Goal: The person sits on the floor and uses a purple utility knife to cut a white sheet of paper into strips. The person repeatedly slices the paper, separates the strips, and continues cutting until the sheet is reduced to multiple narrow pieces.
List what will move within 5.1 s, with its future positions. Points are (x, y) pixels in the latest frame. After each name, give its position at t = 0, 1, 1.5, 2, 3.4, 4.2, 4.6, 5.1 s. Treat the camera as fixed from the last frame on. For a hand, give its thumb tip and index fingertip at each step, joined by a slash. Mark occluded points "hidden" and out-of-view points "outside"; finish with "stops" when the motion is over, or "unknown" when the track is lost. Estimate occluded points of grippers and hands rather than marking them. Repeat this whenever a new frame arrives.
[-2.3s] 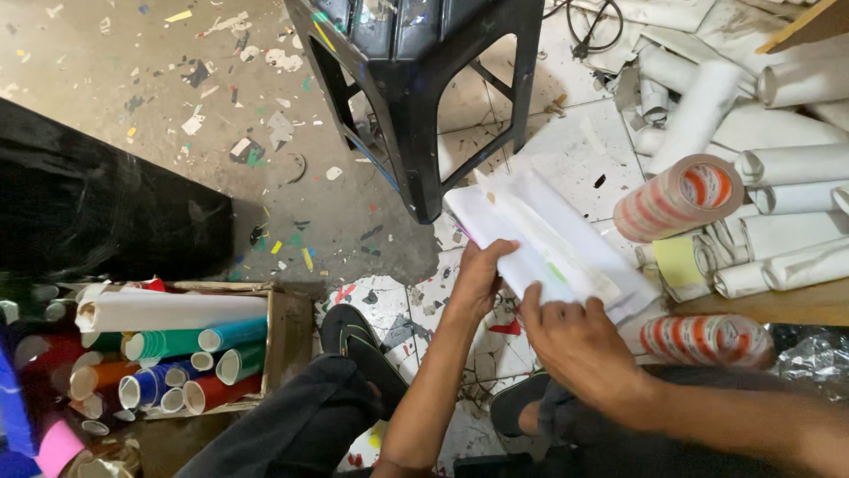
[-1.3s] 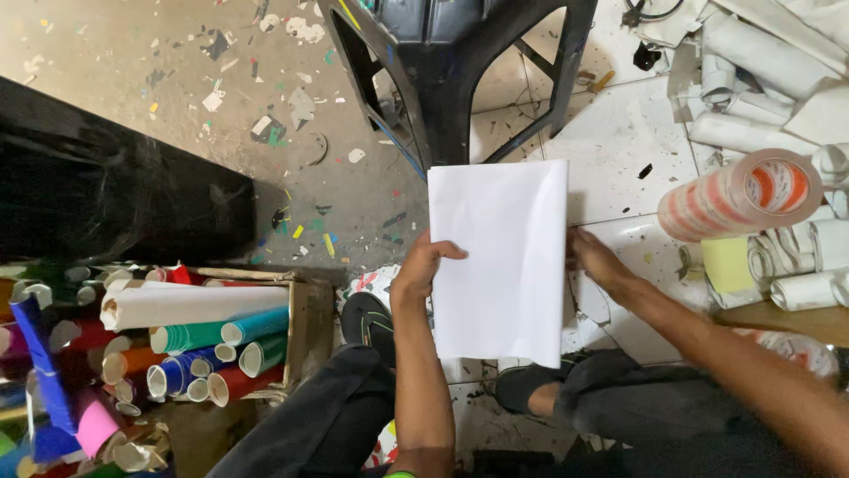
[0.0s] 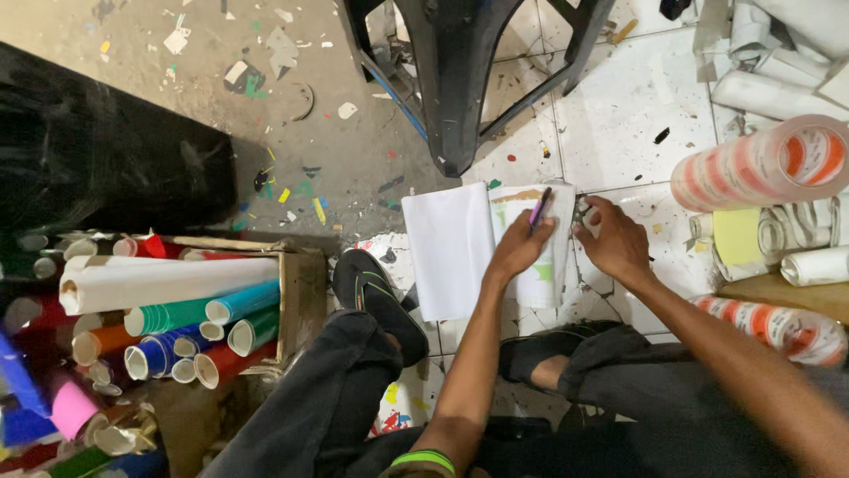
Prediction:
white sheet with grid backing: (484, 250) (464, 254) (472, 276) (455, 265) (466, 269) stops
purple utility knife: (539, 210) (537, 228) (534, 221) (539, 237) (539, 225) (537, 224) (542, 238) (546, 253)
left hand: (546, 220)/(542, 218) (486, 219)/(481, 206) (488, 231)/(479, 229) (495, 229)/(493, 217) (524, 211)/(523, 213) stops
right hand: (575, 228)/(587, 210) (534, 244)/(539, 239) (534, 235)/(536, 228) (535, 251)/(539, 237) (539, 237)/(542, 225) (539, 236)/(541, 225) (543, 249)/(547, 238) (547, 263)/(551, 251)

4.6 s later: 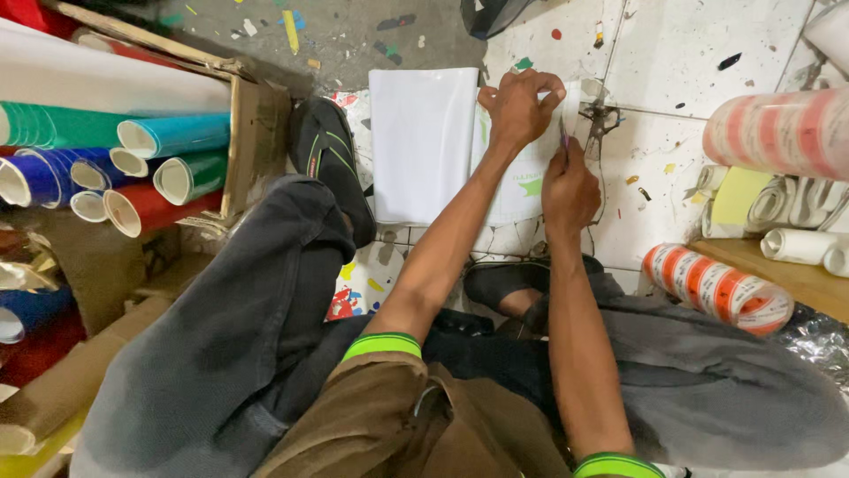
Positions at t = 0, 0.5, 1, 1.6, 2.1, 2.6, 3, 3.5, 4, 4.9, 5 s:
white sheet with grid backing: (467, 149) (467, 148) (465, 150) (464, 153) (459, 147) (451, 162) (445, 173) (436, 172) (451, 164) stops
purple utility knife: (564, 138) (560, 157) (560, 174) (555, 189) (552, 198) (594, 186) (590, 166) (546, 119) (551, 123) (555, 128) (557, 127)
left hand: (560, 93)/(558, 96) (560, 91)/(558, 94) (563, 95)/(560, 97) (559, 94)/(558, 93) (557, 81)/(546, 83) unknown
right hand: (562, 152)/(568, 139) (558, 168)/(565, 156) (557, 185)/(565, 172) (557, 200)/(563, 187) (554, 210)/(559, 199) (581, 194)/(584, 195) (576, 168)/(583, 170) (543, 144)/(546, 128) (549, 138)/(555, 127) stops

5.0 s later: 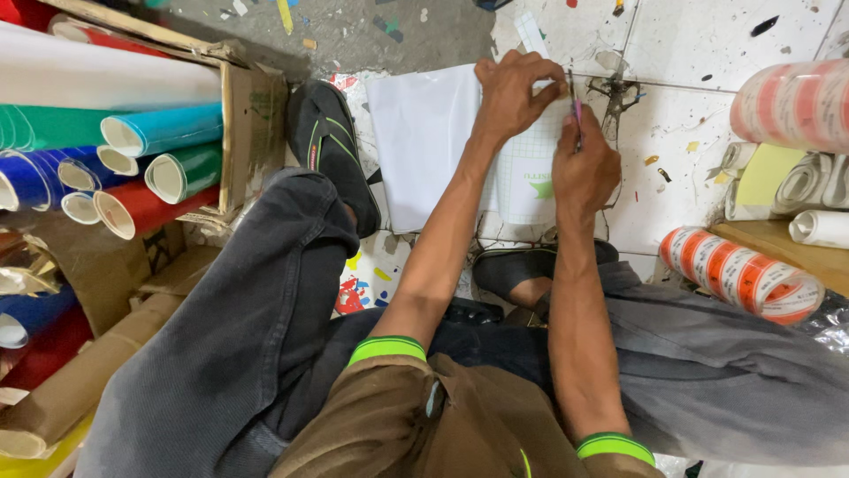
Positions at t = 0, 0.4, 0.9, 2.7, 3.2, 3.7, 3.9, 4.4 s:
white sheet with grid backing: (464, 146) (473, 144) (476, 143) hidden (484, 125) (461, 126) (464, 149) (464, 149)
purple utility knife: (576, 105) (584, 110) (591, 121) (583, 154) (583, 153) (648, 158) (657, 163) (634, 149)
paper strip with green mark: hidden hidden hidden hidden hidden (552, 96) (553, 100) (565, 112)
left hand: (565, 86)/(561, 87) (569, 89)/(571, 87) (580, 88)/(580, 89) unknown
right hand: (571, 119)/(580, 107) (575, 119)/(582, 108) (584, 128)/(592, 116) (579, 158)/(588, 145) (585, 166)/(591, 153) (635, 178)/(651, 163) (634, 182)/(665, 157) (621, 144)/(616, 151)

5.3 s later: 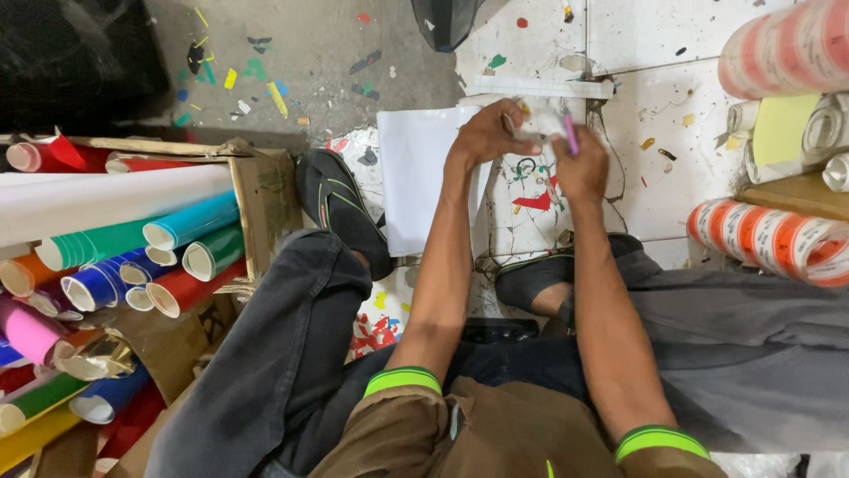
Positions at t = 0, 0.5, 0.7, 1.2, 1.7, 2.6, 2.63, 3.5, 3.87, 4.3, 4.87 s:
white sheet with grid backing: (431, 181) (431, 181) (431, 181) (490, 201) (482, 244) (462, 231) (459, 230) (452, 225) stops
purple utility knife: (569, 130) (593, 72) (614, 110) (597, 158) (563, 158) (544, 138) (543, 138) (529, 150) (534, 148) (533, 145) (540, 156)
paper strip with green mark: (537, 119) (546, 109) (565, 107) stops
left hand: (538, 152)/(516, 128) (442, 85)/(452, 69) (425, 97)/(443, 79) (524, 128)/(510, 123) (463, 190)/(471, 178) (509, 136)/(505, 134) (508, 135)/(504, 132) (511, 130)/(507, 130) (516, 135)/(514, 129) stops
right hand: (556, 138)/(564, 135) (580, 77)/(609, 44) (595, 103)/(586, 110) (553, 163)/(583, 151) (532, 186)/(552, 179) (544, 153)/(547, 142) (543, 153)/(545, 140) (525, 155)/(530, 142) (528, 152)/(536, 141) (529, 151)/(536, 141) (535, 160)/(535, 152)

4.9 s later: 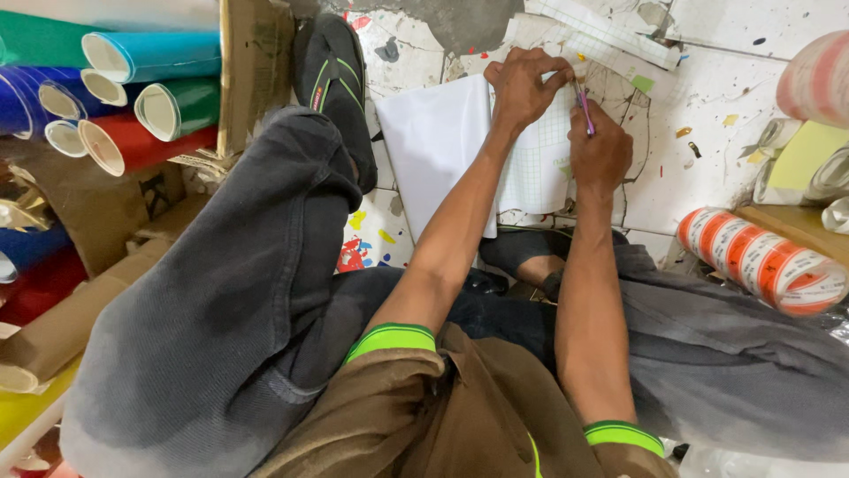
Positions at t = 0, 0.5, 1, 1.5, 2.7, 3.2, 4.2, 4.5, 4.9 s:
white sheet with grid backing: (475, 151) (479, 148) (503, 114) (465, 141) (491, 133) (486, 140) (525, 180) (512, 146) (480, 158)
purple utility knife: (584, 108) (587, 123) (607, 141) (639, 107) (637, 66) (599, 92) (623, 112) (624, 121) (597, 114)
left hand: (569, 73)/(567, 68) (574, 73)/(572, 70) (575, 36)/(555, 36) (511, 61)/(505, 67) (541, 85)/(538, 55) (548, 82)/(522, 40) (552, 199)/(574, 123) (519, 155)/(546, 92) (550, 143)/(524, 72)
right hand: (578, 109)/(580, 102) (579, 125)/(579, 126) (602, 143)/(606, 134) (629, 115)/(620, 131) (613, 75)/(606, 92) (566, 109)/(584, 115) (612, 129)/(603, 126) (615, 135)/(599, 132) (587, 132)/(593, 108)

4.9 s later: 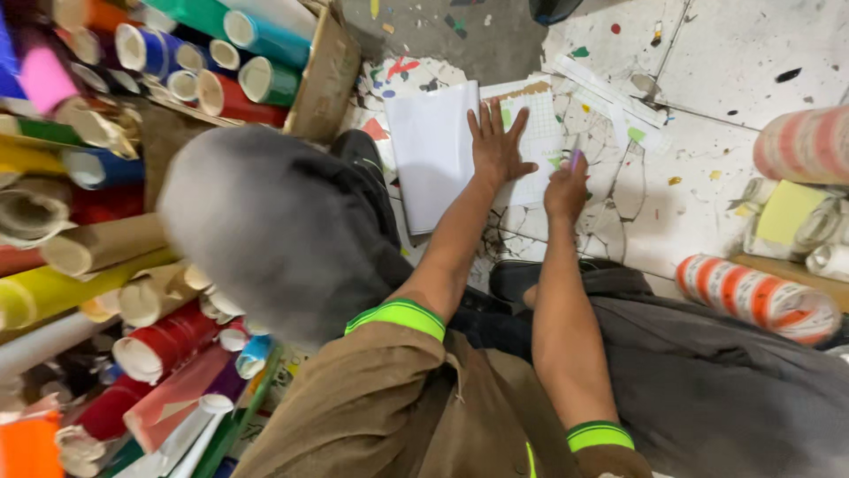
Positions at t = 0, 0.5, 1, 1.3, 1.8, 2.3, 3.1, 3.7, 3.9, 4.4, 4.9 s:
white sheet with grid backing: (471, 154) (471, 108) (460, 107) (460, 107) (460, 107) (460, 107) (463, 115) (467, 116) (468, 116) (459, 102) (467, 105)
purple utility knife: (576, 157) (558, 134) (549, 122) (548, 124) (544, 133) (539, 156) (536, 188) (557, 160) (549, 152) stops
left hand: (534, 171)/(521, 109) (506, 141)/(534, 94) (528, 148)/(544, 92) (527, 147)/(543, 95) (529, 147)/(544, 96) (527, 146)/(541, 94) (528, 149)/(544, 100) (534, 162)/(536, 110) (538, 158)/(536, 111) (539, 111)/(532, 66) (535, 89)/(524, 95)
right hand: (566, 168)/(574, 153) (550, 147)/(561, 130) (542, 131)/(550, 120) (542, 131)/(550, 120) (541, 139)/(549, 125) (533, 165)/(544, 154) (531, 196)/(543, 186) (546, 158)/(570, 150) (532, 157)/(552, 150) (531, 158)/(544, 156) (543, 145)/(532, 154)

